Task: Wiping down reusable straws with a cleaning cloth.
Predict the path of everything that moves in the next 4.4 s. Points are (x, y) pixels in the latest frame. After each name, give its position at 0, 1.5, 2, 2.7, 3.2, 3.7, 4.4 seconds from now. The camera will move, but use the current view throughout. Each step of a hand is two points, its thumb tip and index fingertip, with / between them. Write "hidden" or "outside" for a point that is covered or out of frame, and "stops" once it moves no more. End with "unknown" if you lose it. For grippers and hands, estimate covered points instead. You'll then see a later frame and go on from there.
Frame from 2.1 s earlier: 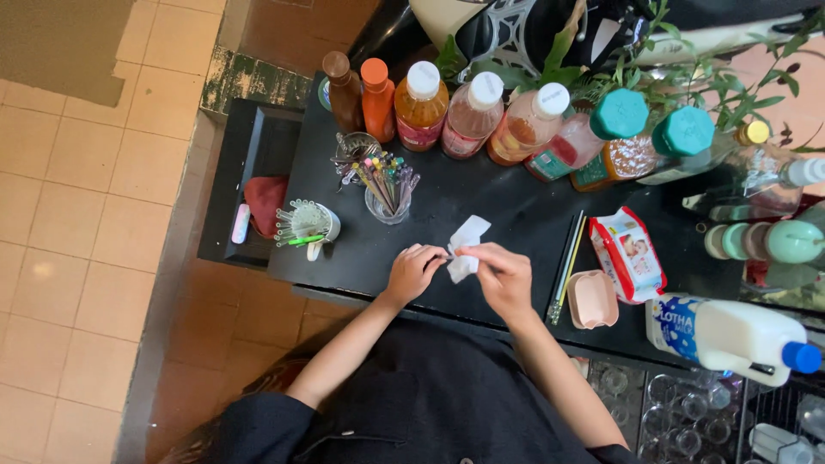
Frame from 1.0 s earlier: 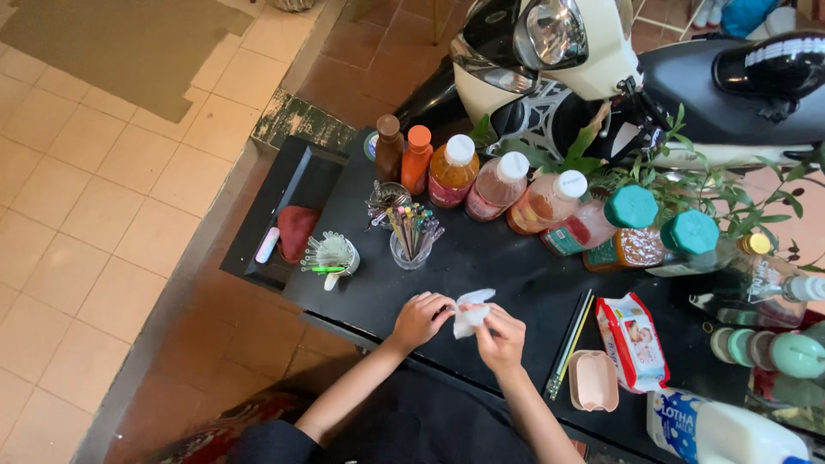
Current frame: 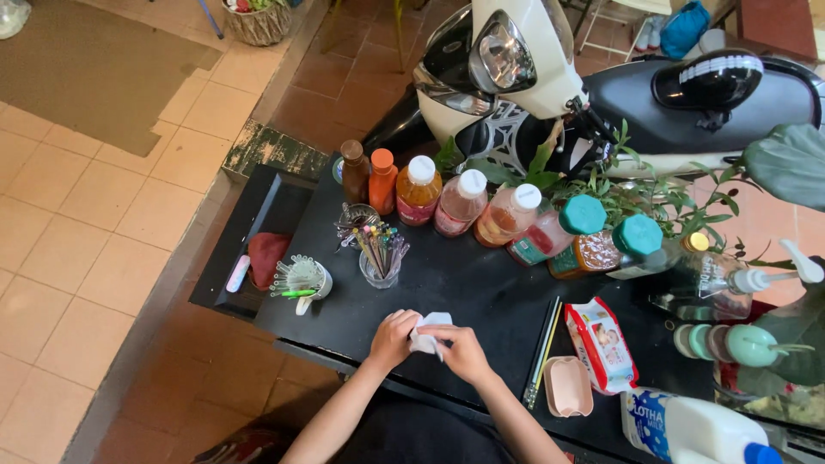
white cleaning wipe: (431, 331) (473, 306) (449, 314) (454, 295) (456, 310) (459, 324) (493, 415)
silver reusable straw: hidden (444, 326) (439, 321) (433, 315) (439, 317) (441, 337) (463, 377)
left hand: (421, 333)/(419, 323) (422, 320)/(427, 315) (417, 317)/(425, 311) (422, 316)/(425, 309) (421, 318)/(425, 312) (436, 341)/(433, 336) (453, 377)/(453, 372)
right hand: (435, 345)/(421, 330) (463, 331)/(459, 326) (449, 336)/(439, 323) (441, 317)/(444, 307) (453, 328)/(444, 315) (445, 333)/(446, 329) (472, 421)/(481, 420)

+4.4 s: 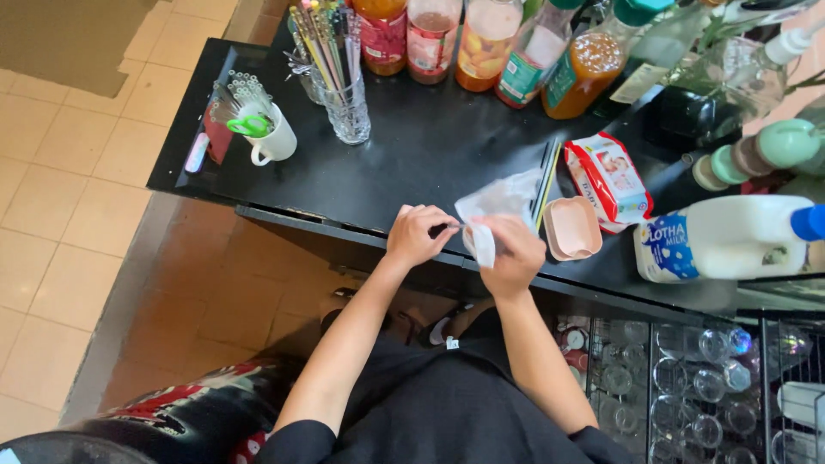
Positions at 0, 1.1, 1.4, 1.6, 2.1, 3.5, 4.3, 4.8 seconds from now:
white cleaning wipe: (494, 209) (464, 204) (510, 174) (484, 170) (494, 171) (472, 212) (466, 213) (480, 182)
silver reusable straw: (464, 227) (456, 220) (463, 216) (454, 214) (460, 208) (447, 227) (468, 209) (453, 221)
right hand: (471, 224)/(480, 216) (459, 222)/(457, 207) (486, 197)/(489, 183) (467, 199)/(469, 186) (474, 191)/(474, 178) (458, 232)/(458, 222) (453, 231)/(455, 223) (460, 206)/(462, 196)

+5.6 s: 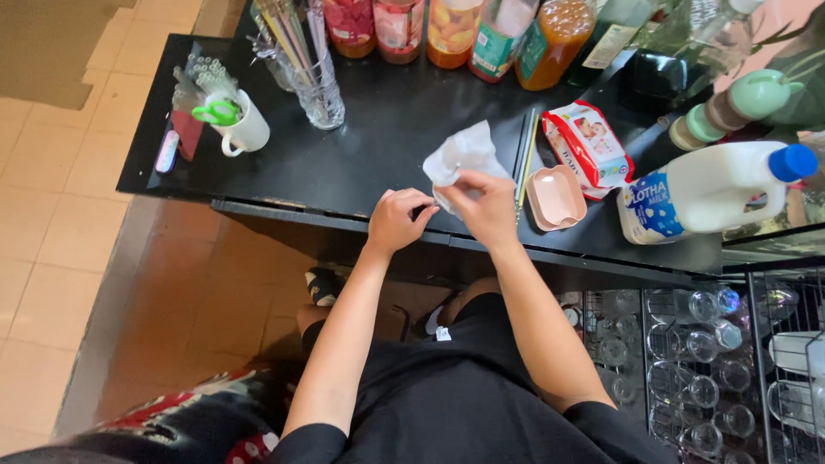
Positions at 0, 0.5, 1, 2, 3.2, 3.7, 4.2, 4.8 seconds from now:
white cleaning wipe: (464, 157) (475, 163) (392, 132) (289, 309) (288, 340) (316, 204) (378, 112) (406, 94)
silver reusable straw: (441, 196) (440, 196) (365, 142) (254, 344) (232, 353) (328, 129) (391, 79) (431, 73)
purple-framed chair with round gray seat: hidden hidden hidden outside outside (319, 408) (319, 408) hidden
left hand: (435, 208)/(432, 204) (431, 206)/(427, 202) (400, 180)/(400, 175) (348, 418)/(347, 420) (312, 399)/(304, 404) (272, 186)/(267, 185) (367, 105)/(353, 86) (411, 115)/(406, 116)
right hand: (441, 187)/(443, 179) (448, 192)/(449, 179) (391, 162)/(385, 147) (289, 310)/(272, 317) (284, 339)/(277, 340) (314, 179)/(306, 175) (381, 116)/(372, 107) (418, 89)/(409, 79)

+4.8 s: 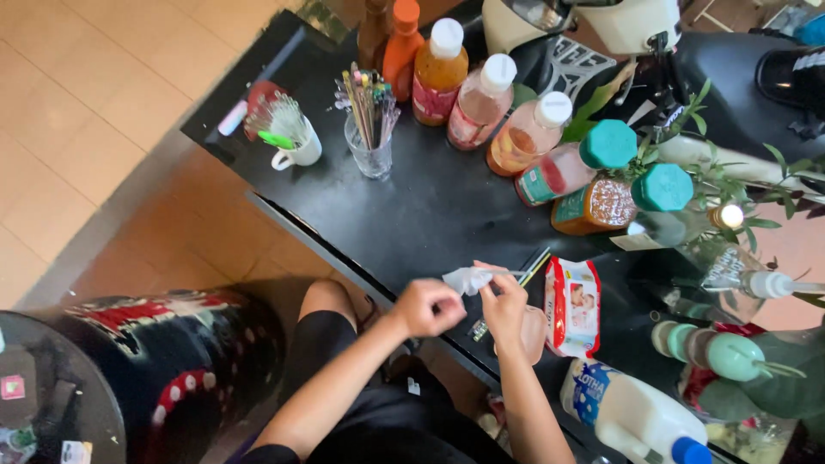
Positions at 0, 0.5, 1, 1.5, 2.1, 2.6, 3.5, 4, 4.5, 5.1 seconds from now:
white cleaning wipe: (468, 278) (489, 297) (485, 313) (459, 338) (459, 321) (468, 317) (462, 315) (443, 308) (454, 314) (454, 320)
silver reusable straw: (500, 273) (505, 290) (447, 308) (436, 320) (441, 317) (441, 307) (434, 306) (467, 288) (461, 293) (431, 309)
left hand: (459, 314)/(455, 308) (455, 306)/(461, 294) (435, 315)/(437, 306) (429, 323)/(431, 319) (434, 322)/(431, 314) (431, 314)/(431, 310) (427, 316)/(429, 312) (428, 313)/(425, 305) (426, 310)/(418, 302) (429, 316)/(425, 309)
right hand: (481, 280)/(477, 268) (469, 301)/(473, 290) (473, 312)/(479, 303) (437, 330)/(442, 322) (440, 320)/(443, 319) (457, 310)/(463, 311) (443, 313)/(447, 307) (435, 309)/(441, 306) (430, 312)/(438, 314) (433, 316)/(442, 311)

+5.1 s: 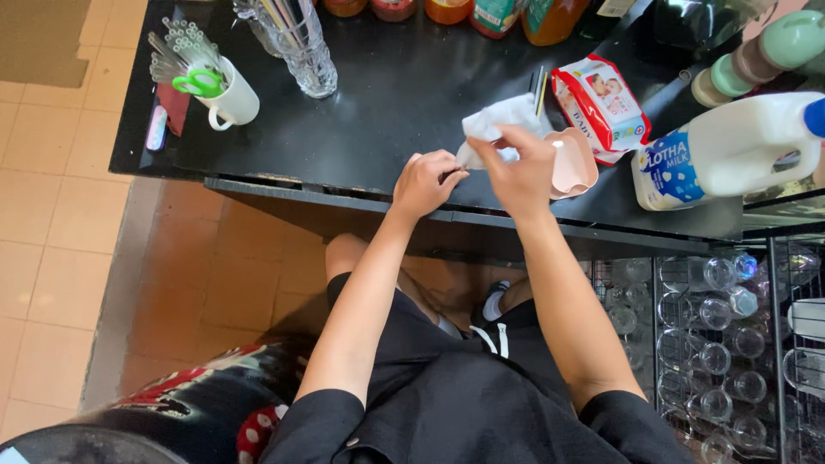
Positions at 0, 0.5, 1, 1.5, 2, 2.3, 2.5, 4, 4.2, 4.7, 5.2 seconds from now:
white cleaning wipe: (499, 124) (500, 128) (492, 139) (514, 125) (491, 137) (507, 129) (504, 130) (501, 127) (493, 136) (513, 125) (494, 143)
silver reusable straw: (464, 165) (464, 166) (488, 149) (473, 164) (472, 167) (474, 169) (474, 167) (477, 162) (497, 146) (478, 167) (501, 132)
right hand: (475, 136)/(481, 126) (478, 147)/(481, 138) (470, 159)/(480, 156) (495, 140)/(498, 128) (480, 161)/(479, 145) (492, 150)/(490, 137) (487, 156)/(488, 143) (483, 152)/(484, 140) (479, 159)/(483, 149) (498, 138)/(500, 125) (478, 160)/(482, 152)

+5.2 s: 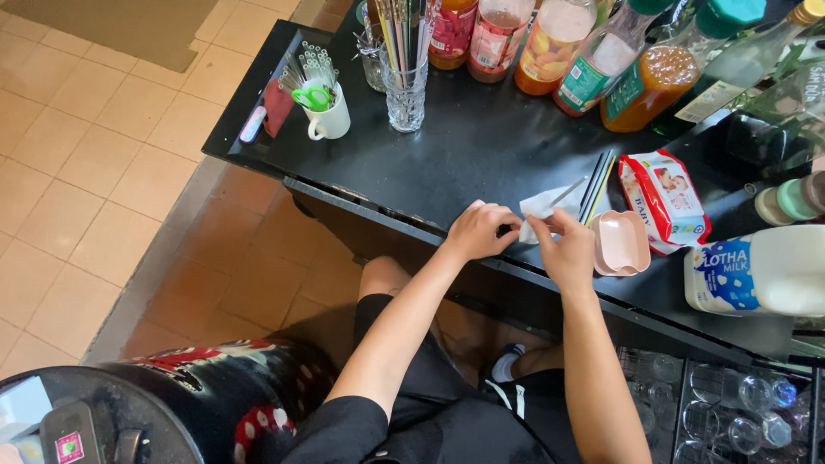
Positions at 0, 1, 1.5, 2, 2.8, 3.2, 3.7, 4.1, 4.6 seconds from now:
white cleaning wipe: (552, 206) (568, 189) (561, 196) (565, 200) (583, 195) (558, 209) (570, 199) (542, 211) (555, 200)
silver reusable straw: (558, 198) (530, 224) (546, 201) (525, 227) (532, 224) (525, 224) (527, 226) (525, 215) (519, 217)
right hand: (533, 218)/(539, 212) (557, 203)/(560, 197) (543, 210)/(546, 203) (545, 214)/(548, 203) (568, 214)/(569, 202) (530, 225)/(535, 213) (542, 214)/(550, 202) (525, 222)/(529, 212) (525, 221)/(534, 213)

